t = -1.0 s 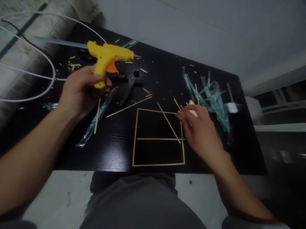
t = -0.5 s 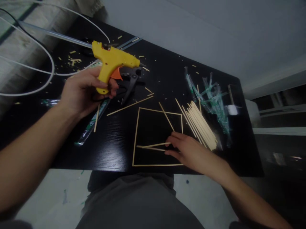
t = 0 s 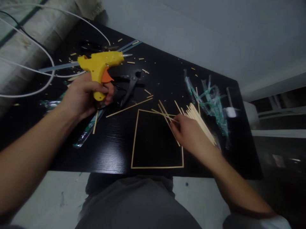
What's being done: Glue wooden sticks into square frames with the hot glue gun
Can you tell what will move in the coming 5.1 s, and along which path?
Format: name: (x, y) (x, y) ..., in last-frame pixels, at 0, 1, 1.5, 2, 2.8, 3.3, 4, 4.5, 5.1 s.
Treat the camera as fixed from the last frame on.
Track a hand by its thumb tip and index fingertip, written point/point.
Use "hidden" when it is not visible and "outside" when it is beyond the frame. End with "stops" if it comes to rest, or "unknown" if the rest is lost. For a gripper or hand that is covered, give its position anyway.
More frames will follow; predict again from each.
yellow hot glue gun: (99, 66) (95, 61) (89, 57) (98, 65) (102, 69) (102, 69) (104, 71) (110, 73) (112, 74)
thin wooden stick: (170, 116) (193, 106) (184, 106) (149, 128) (140, 137) (139, 138) (149, 139) (167, 136) (174, 139)
thin wooden stick: (169, 125) (185, 121) hidden hidden hidden hidden hidden hidden hidden
thin wooden stick: (169, 119) (189, 123) hidden hidden hidden hidden hidden hidden hidden
left hand: (107, 92)/(109, 88) (87, 63)/(99, 74) (73, 76)/(91, 68) (88, 73)/(105, 74) (97, 76)/(109, 78) (97, 76)/(109, 79) (102, 80)/(110, 80) (101, 89)/(115, 83) (107, 84)/(117, 82)
right hand: (174, 123)/(174, 125) (191, 111)/(193, 108) (182, 110)/(178, 110) (147, 127)/(150, 124) (137, 136)/(145, 111) (138, 136)/(141, 113) (149, 140)/(146, 140) (167, 137)/(166, 135) (175, 139)/(174, 135)

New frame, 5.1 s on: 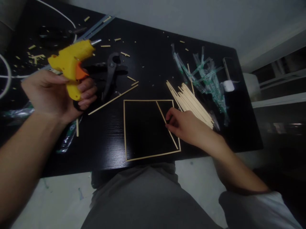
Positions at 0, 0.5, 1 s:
left hand: (66, 75)/(81, 71) (57, 74)/(76, 66) (56, 80)/(79, 67)

